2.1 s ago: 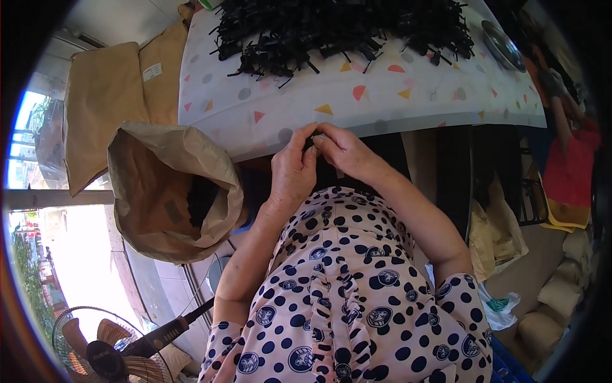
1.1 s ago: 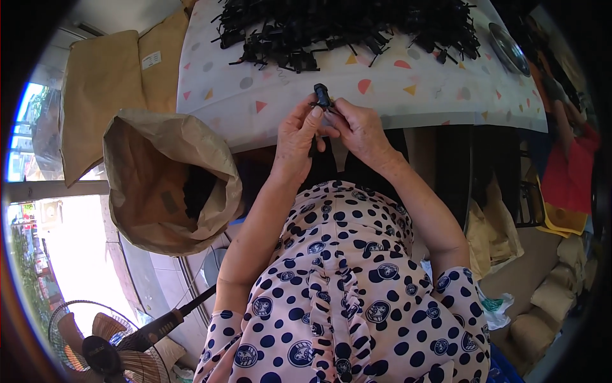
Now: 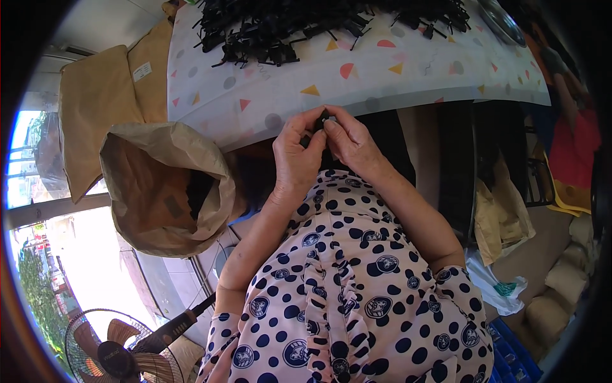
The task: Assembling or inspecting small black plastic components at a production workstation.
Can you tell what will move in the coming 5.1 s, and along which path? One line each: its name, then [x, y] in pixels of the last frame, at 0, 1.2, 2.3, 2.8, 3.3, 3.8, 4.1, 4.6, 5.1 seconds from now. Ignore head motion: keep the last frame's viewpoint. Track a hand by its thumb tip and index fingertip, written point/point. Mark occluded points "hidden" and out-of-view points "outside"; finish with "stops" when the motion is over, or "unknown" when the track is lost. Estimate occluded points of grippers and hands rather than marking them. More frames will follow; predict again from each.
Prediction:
small metal trimming blade: [328, 119] [341, 112] [272, 108] hidden hidden hidden [316, 122] hidden hidden
black plastic component: [320, 122] [322, 126] [238, 135] hidden hidden hidden hidden hidden hidden
black plastic component: hidden [285, 55] [285, 55] [288, 51] [290, 109] [313, 125] [309, 125] [286, 116] [312, 139]
left hand: [324, 133]/[322, 111] [324, 141]/[324, 112] [246, 139]/[234, 126] [190, 164]/[179, 151] [284, 110]/[292, 90] [323, 135]/[318, 113] [316, 134]/[312, 115] [293, 123]/[290, 106] [307, 138]/[321, 118]
right hand: [326, 121]/[316, 111] [329, 124]/[328, 128] [274, 110]/[276, 112] [301, 62]/[306, 57] [319, 124]/[325, 122] [327, 126]/[322, 130] [319, 126]/[318, 130] [317, 123]/[311, 118] [319, 132]/[309, 126]

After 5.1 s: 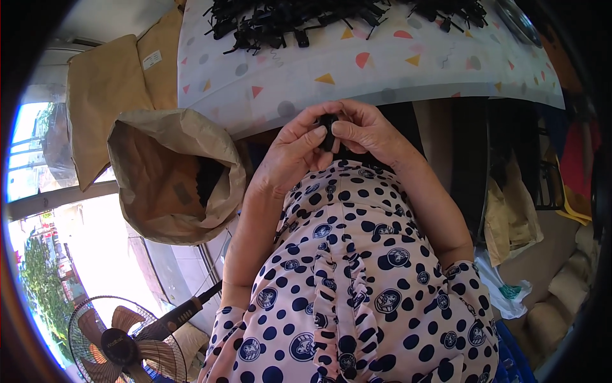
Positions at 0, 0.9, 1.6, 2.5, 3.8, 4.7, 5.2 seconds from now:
small metal trimming blade: hidden [315, 118] hidden hidden [308, 127] [340, 114] [324, 121]
black plastic component: [327, 128] [307, 119] [206, 151] hidden hidden hidden hidden
black plastic component: [301, 38] [301, 38] [301, 38] [308, 93] [302, 134] [324, 135] [309, 127]
left hand: [323, 127]/[336, 107] [311, 132]/[308, 107] [216, 159]/[206, 140] [266, 103]/[289, 97] [311, 144]/[304, 126] [313, 134]/[327, 108] [314, 139]/[313, 112]
right hand: [334, 122]/[324, 115] [316, 117]/[303, 109] [290, 75]/[300, 61] [331, 93]/[323, 78] [313, 134]/[311, 139] [331, 125]/[318, 121] [325, 119]/[311, 121]

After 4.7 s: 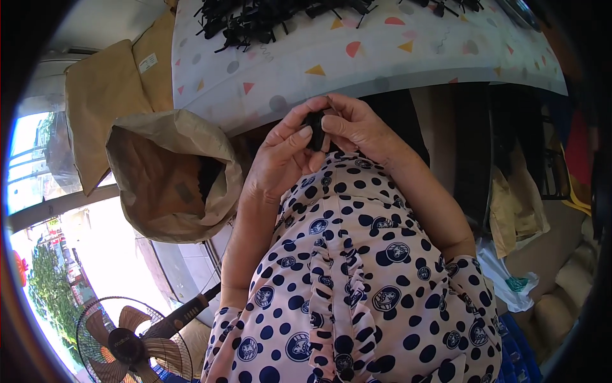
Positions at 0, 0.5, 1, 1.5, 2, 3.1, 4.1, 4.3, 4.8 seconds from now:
small metal trimming blade: [332, 104] [316, 112] [303, 120] [333, 49] [355, 3] [303, 72] [322, 62] [326, 60] [328, 68]
black plastic component: [316, 127] [301, 120] [296, 123] [269, 116] hidden hidden hidden hidden hidden
black plastic component: hidden hidden [357, 4] [357, 4] [355, 5] [279, 68] [269, 67] [266, 76] [302, 86]
left hand: [304, 126]/[318, 100] [308, 132]/[305, 104] [302, 133]/[299, 105] [265, 127]/[264, 104] [190, 154]/[172, 139] [298, 77]/[292, 57] [285, 75]/[272, 54] [273, 81]/[273, 61] [319, 101]/[315, 73]
right hand: [323, 117]/[310, 113] [317, 111]/[305, 113] [303, 117]/[291, 112] [290, 96]/[287, 90] [351, 11]/[363, 9] [306, 64]/[300, 71] [307, 74]/[301, 66] [309, 73]/[304, 71] [313, 81]/[320, 88]

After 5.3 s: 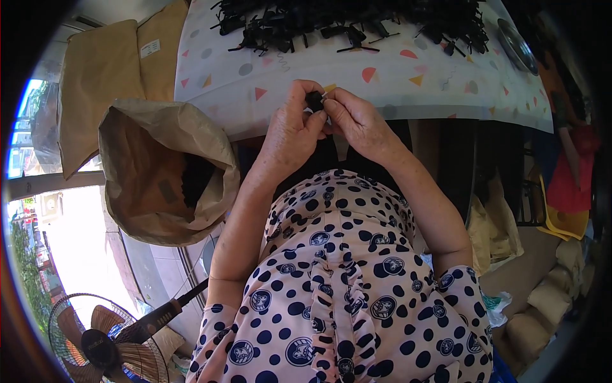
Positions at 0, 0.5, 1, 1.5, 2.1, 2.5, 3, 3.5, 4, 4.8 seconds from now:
small metal trimming blade: [325, 97] [367, 52] [370, 39] [360, 64] [343, 103] hidden hidden hidden hidden [308, 115]
black plastic component: [315, 101] [298, 109] [324, 128] [318, 131] hidden hidden hidden [317, 140] hidden hidden
black plastic component: [356, 37] [356, 37] [352, 36] [326, 81] [336, 97] [333, 103] [302, 89] [324, 109] [323, 113] [301, 119]
left hand: [322, 114]/[319, 93] [298, 90]/[298, 95] [328, 96]/[332, 94] [321, 83]/[326, 79] [338, 110]/[336, 87] [321, 117]/[327, 94] [298, 99]/[295, 77] [309, 106]/[311, 87] [326, 130]/[322, 104] [308, 129]/[302, 111]
right hand: [327, 103]/[323, 112] [358, 56]/[363, 52] [362, 48]/[368, 56] [345, 106]/[337, 93] [347, 102]/[337, 92] [330, 110]/[325, 96] [320, 101]/[318, 93] [325, 100]/[328, 105] [327, 117]/[322, 126] [311, 119]/[310, 122]

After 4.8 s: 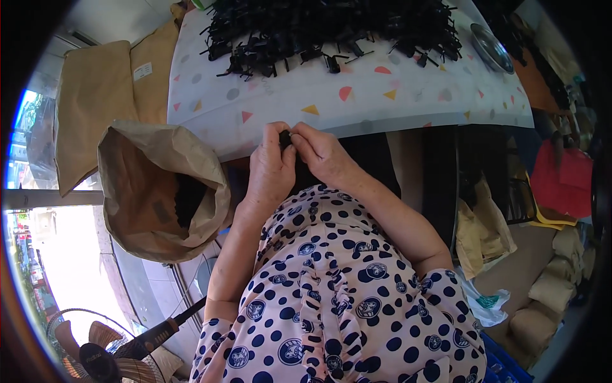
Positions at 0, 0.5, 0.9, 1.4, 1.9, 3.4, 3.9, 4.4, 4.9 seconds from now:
small metal trimming blade: [292, 135] hidden hidden hidden [296, 149] [310, 132] [298, 143] [294, 145] hidden
black plastic component: [332, 64] [335, 63] [315, 94] [297, 156] [287, 149] [299, 158] [289, 145] [291, 145] [179, 156]
left hand: [292, 148]/[286, 131] [169, 182]/[160, 170] [255, 135]/[265, 127] [286, 144]/[306, 136] [297, 157]/[289, 135] [296, 159]/[305, 137] [290, 156]/[287, 132] [289, 156]/[287, 134] [185, 163]/[179, 146]
right hand: [294, 138]/[294, 142] [331, 70]/[347, 63] [328, 101]/[324, 85] [316, 146]/[299, 137] [302, 151]/[299, 152] [303, 143]/[294, 146] [304, 139]/[288, 140] [297, 143]/[283, 140] [343, 57]/[350, 52]

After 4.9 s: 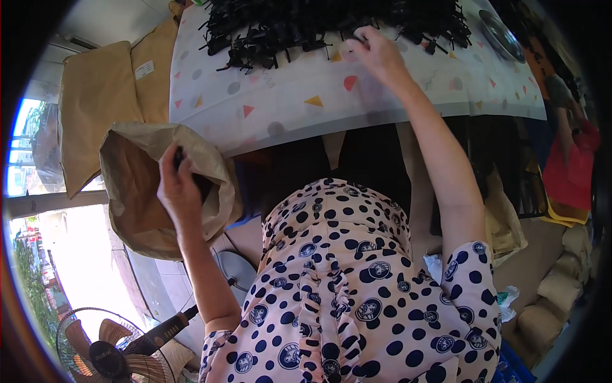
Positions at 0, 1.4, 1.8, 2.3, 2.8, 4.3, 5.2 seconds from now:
small metal trimming blade: hidden [322, 115] [316, 127] [309, 123] hidden [302, 129] [338, 39]
black plastic component: [361, 37] [308, 114] [303, 124] [299, 128] [275, 114] [290, 132] [182, 183]
left hand: [186, 163]/[179, 146] [316, 126]/[311, 107] [311, 132]/[309, 117] [304, 134]/[306, 112] [283, 122]/[279, 103] [300, 139]/[296, 124] [194, 172]/[180, 156]
right hand: [344, 46]/[352, 41] [314, 122]/[315, 126] [319, 125]/[309, 120] [309, 127]/[302, 117] [310, 122]/[303, 114] [305, 131]/[303, 136] [331, 48]/[337, 50]

